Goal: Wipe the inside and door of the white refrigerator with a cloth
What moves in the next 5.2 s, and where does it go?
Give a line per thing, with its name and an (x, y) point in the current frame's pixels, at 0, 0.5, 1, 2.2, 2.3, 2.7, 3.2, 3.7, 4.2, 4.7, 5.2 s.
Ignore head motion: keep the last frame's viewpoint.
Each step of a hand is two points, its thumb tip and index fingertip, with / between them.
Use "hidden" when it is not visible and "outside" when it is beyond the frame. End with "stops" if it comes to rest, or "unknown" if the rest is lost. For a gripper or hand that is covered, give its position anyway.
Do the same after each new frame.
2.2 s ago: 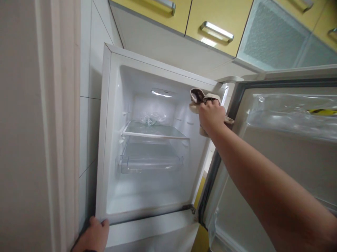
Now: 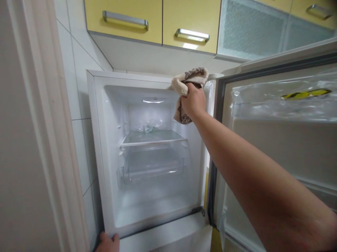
beige and brown patterned cloth: (187, 91) (183, 159) (188, 221) (181, 228) (181, 228) (181, 227) (192, 230) (166, 244) (183, 236) (172, 243) (169, 236)
right hand: (185, 96)/(182, 87) (182, 160)/(180, 150) (188, 224)/(185, 212) (185, 240)/(178, 221) (185, 240)/(178, 221) (185, 239)/(179, 221) (190, 228)/(189, 218) outside/(164, 233) (186, 241)/(184, 224) outside/(172, 234) outside/(168, 233)

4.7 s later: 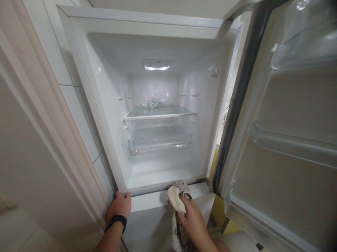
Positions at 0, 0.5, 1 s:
beige and brown patterned cloth: (177, 203) (174, 198) (191, 180)
right hand: (182, 211)/(178, 197) (179, 211)/(174, 195) (189, 177)/(189, 173)

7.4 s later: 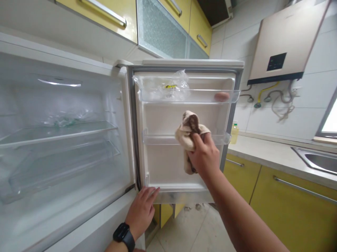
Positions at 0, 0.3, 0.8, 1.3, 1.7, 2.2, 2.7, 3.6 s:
beige and brown patterned cloth: (190, 137) (189, 133) (207, 133) (185, 89) (154, 85) (131, 143) (148, 142) (207, 142)
left hand: (148, 204)/(160, 188) (149, 203)/(160, 188) (149, 203)/(161, 188) (147, 204)/(160, 189) (147, 206)/(160, 189) (149, 205)/(160, 189) (146, 207)/(159, 189) (163, 152)/(167, 136)
right hand: (190, 144)/(190, 136) (182, 144)/(186, 132) (202, 139)/(201, 129) (186, 101)/(183, 87) (159, 95)/(154, 88) (134, 145)/(134, 145) (154, 148)/(151, 147) (209, 152)/(207, 140)

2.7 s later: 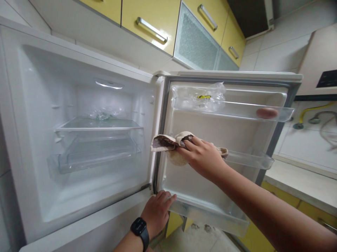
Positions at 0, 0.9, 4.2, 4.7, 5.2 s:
beige and brown patterned cloth: (178, 147) (240, 158) (199, 126) (280, 140) (203, 130)
white refrigerator door with clear shelves: (217, 140) (217, 140) (218, 147) (214, 154) (220, 150)
left hand: (163, 211)/(177, 196) (192, 160)/(197, 145) (193, 122)/(211, 119) (269, 135)/(292, 130) (194, 125)/(212, 119)
right hand: (184, 155)/(180, 153) (242, 170)/(241, 156) (269, 159)/(272, 154) (275, 161)/(278, 156) (278, 163)/(282, 158)

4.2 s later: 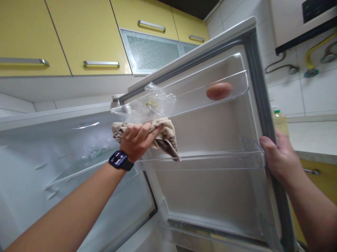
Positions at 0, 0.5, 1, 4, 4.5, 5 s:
beige and brown patterned cloth: (155, 136) (234, 121) (158, 140) (122, 169) (168, 160) (189, 133)
white refrigerator door with clear shelves: (203, 143) (198, 154) (201, 148) (204, 146) (206, 144) (205, 155)
left hand: (151, 134)/(161, 125) (222, 120)/(240, 105) (148, 139)/(159, 126) (123, 159)/(124, 157) (166, 159)/(171, 160) (195, 127)/(200, 124)
right hand: (260, 138)/(266, 129) (264, 139)/(272, 130) (267, 142)/(276, 131) (268, 145)/(282, 135) stops

